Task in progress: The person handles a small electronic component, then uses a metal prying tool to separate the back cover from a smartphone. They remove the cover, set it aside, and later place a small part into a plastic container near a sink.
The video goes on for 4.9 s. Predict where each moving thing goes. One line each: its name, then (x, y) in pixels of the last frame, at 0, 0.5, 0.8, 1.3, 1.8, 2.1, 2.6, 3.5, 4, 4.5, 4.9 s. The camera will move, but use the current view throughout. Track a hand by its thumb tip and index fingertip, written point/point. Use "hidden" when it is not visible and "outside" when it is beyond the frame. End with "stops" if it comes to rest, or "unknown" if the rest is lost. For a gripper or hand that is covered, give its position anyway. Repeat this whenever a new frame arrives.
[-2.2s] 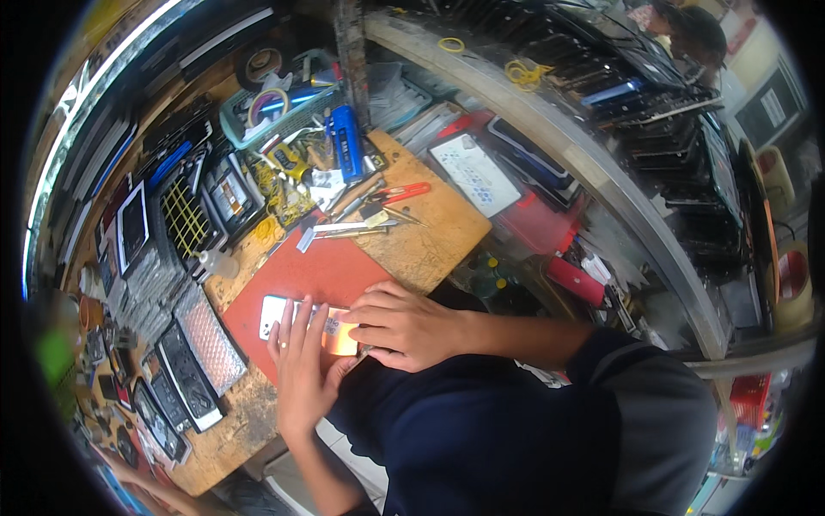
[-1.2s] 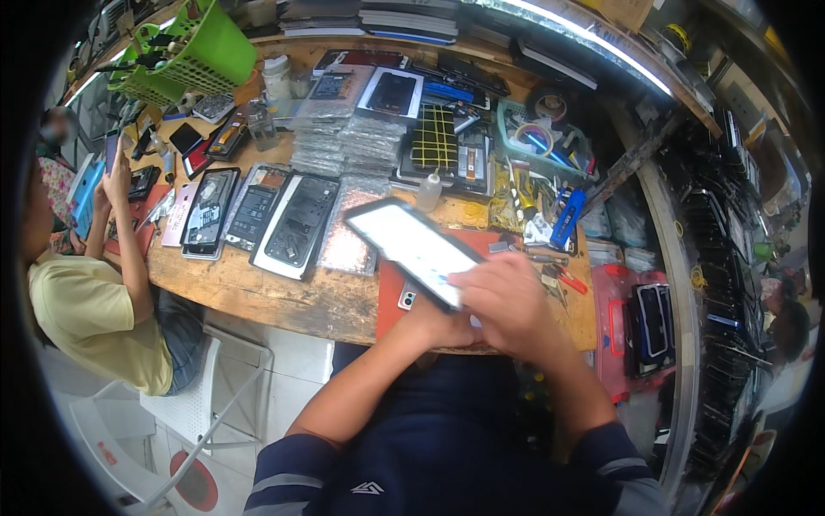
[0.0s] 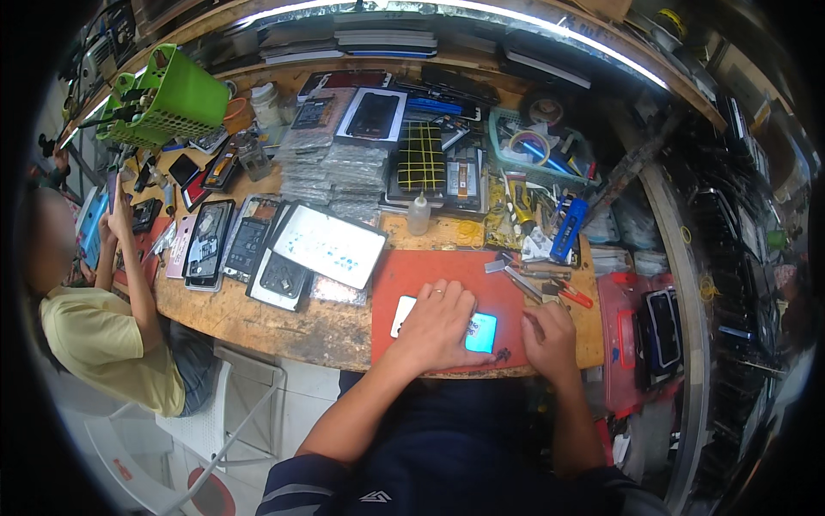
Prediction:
left hand: (488, 355)/(467, 309) (413, 269)/(391, 218) (414, 271)/(383, 222) (416, 269)/(385, 229) (414, 272)/(386, 228) (418, 273)/(385, 227) (411, 287)/(385, 226) (418, 283)/(390, 227) (425, 273)/(391, 228) (418, 273)/(387, 227) (417, 281)/(387, 225)

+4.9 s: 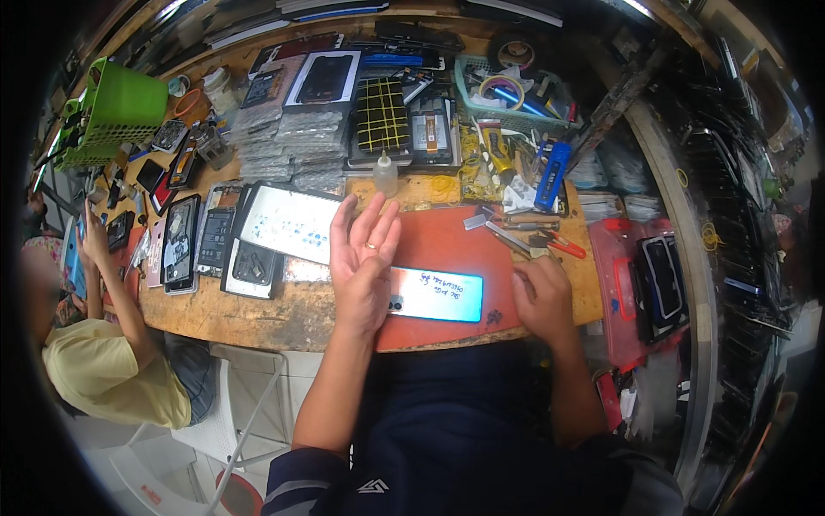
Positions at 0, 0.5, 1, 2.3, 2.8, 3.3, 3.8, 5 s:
left hand: (391, 248)/(353, 192) (389, 249)/(349, 194) (389, 240)/(346, 196) (371, 244)/(342, 195) (375, 248)/(338, 195) (376, 245)/(344, 195) (387, 255)/(390, 225) (464, 326)/(446, 271)
right hand: (517, 277)/(520, 270) (516, 278)/(518, 269) (517, 278)/(519, 270) (517, 278)/(519, 269) (516, 278)/(519, 270) (517, 278)/(519, 269) (517, 278)/(519, 269) (517, 254)/(521, 242)

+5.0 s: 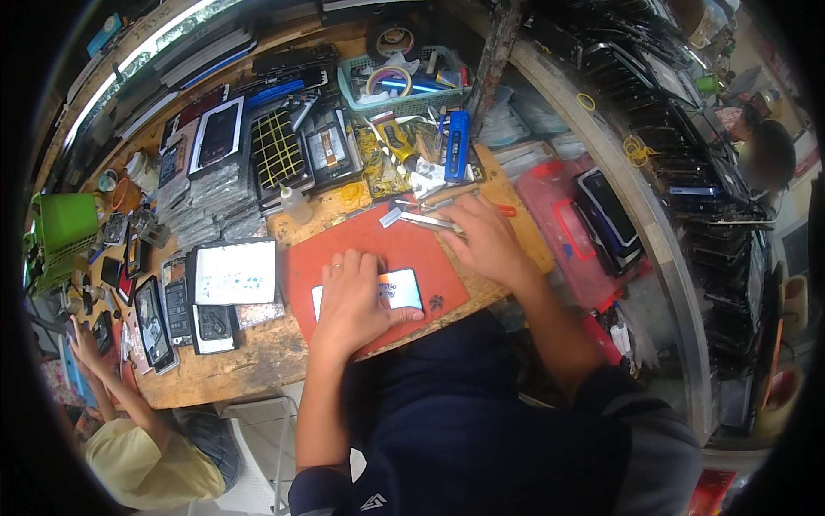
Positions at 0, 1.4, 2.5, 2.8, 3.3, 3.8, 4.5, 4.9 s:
gold-tipped craft knife: (432, 206) (343, 224) stops
left hand: (416, 318)/(381, 272) (412, 310)/(384, 280) (259, 508)/(195, 491) (284, 264)/(253, 237) (293, 258)/(255, 240) (293, 265)/(253, 241) (295, 268)/(257, 243) (295, 274)/(259, 244)
right hand: (447, 233)/(447, 221) (346, 235)/(343, 225) stops

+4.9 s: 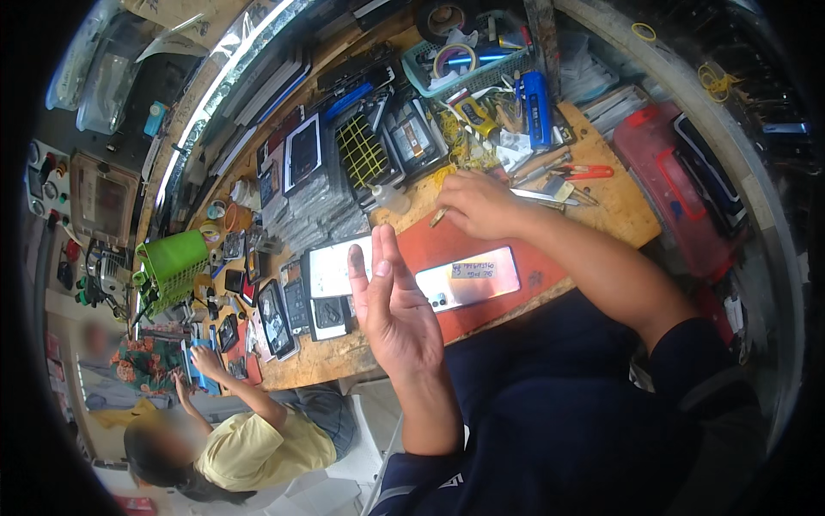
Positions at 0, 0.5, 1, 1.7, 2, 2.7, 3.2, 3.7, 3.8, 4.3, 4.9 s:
left hand: (383, 266)/(356, 242) (397, 273)/(354, 242) (401, 277)/(354, 241) (400, 266)/(362, 240) (401, 279)/(359, 237) (398, 284)/(362, 246) (492, 305)/(461, 252) (484, 299)/(463, 271) (486, 296)/(463, 264) stops
right hand: (449, 215)/(445, 209) (450, 215)/(444, 210) (451, 215)/(444, 209) (449, 215)/(442, 208) (450, 214)/(442, 207) (451, 217)/(446, 211) (445, 215)/(437, 207) (565, 196)/(566, 181) (559, 195)/(559, 180) (534, 167)/(532, 151) (533, 176)/(536, 167)

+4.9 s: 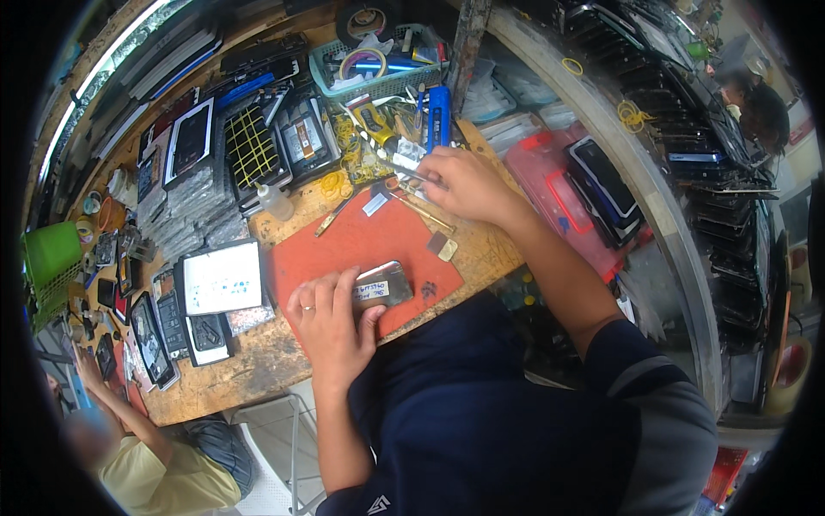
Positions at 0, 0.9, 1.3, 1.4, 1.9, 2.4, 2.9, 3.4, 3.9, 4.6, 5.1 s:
thin metal prying tool: hidden hidden hidden hidden hidden hidden (389, 99) (410, 157) (419, 132) (429, 157) (423, 196)
gold-tipped craft knife: (334, 214) (357, 200) (367, 193) (370, 192) (372, 199) stops
right hand: (426, 188)/(429, 179) (318, 181)/(324, 166) (383, 197)/(391, 194) (390, 169)/(395, 169) (403, 123)/(407, 112) (381, 92)/(374, 86) (396, 105)/(391, 101) (443, 136)/(434, 130) (442, 116)/(434, 108) (434, 181)/(438, 175) (420, 241)/(422, 234)

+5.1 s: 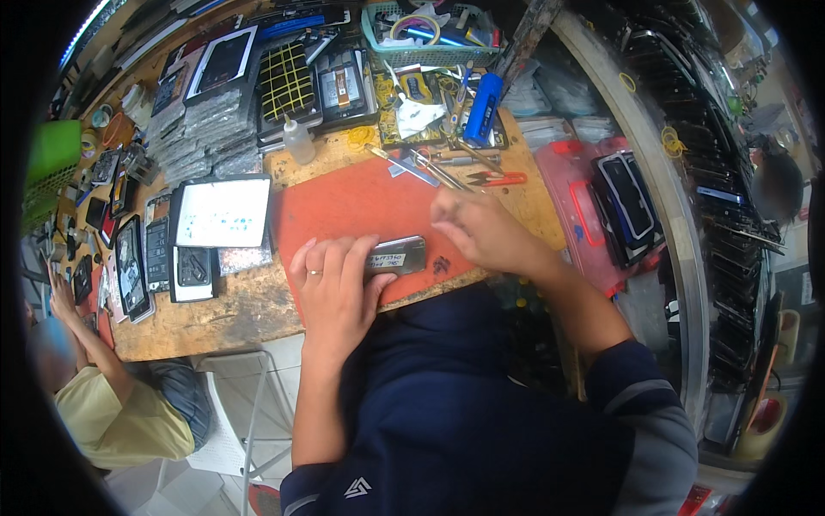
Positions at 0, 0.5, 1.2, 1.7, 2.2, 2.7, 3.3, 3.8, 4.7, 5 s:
smartphone with iridescent back and label: (363, 259) (364, 259) (364, 257) (362, 257) (356, 261) (361, 260) (345, 243) (356, 254) stops
thin metal prying tool: (455, 169) (441, 212) (438, 201) (449, 190) (419, 205) (392, 207) (459, 174) (464, 229) (434, 208) (433, 194)
left hand: (390, 273)/(372, 235) (392, 274)/(371, 233) (387, 272)/(385, 232) (389, 275)/(365, 224) (375, 286)/(325, 227) (371, 285)/(301, 233) (392, 252)/(388, 219) (375, 264)/(357, 238) (378, 257)/(366, 232) (379, 258)/(363, 222)
right hand: (441, 213)/(445, 206) (405, 236)/(409, 231) (402, 229)/(413, 222) (411, 219)/(417, 213) (374, 233)/(381, 232) (356, 233)/(359, 230) (416, 185)/(420, 183) (416, 236)/(419, 232) (393, 231)/(402, 227) (395, 224)/(403, 221)

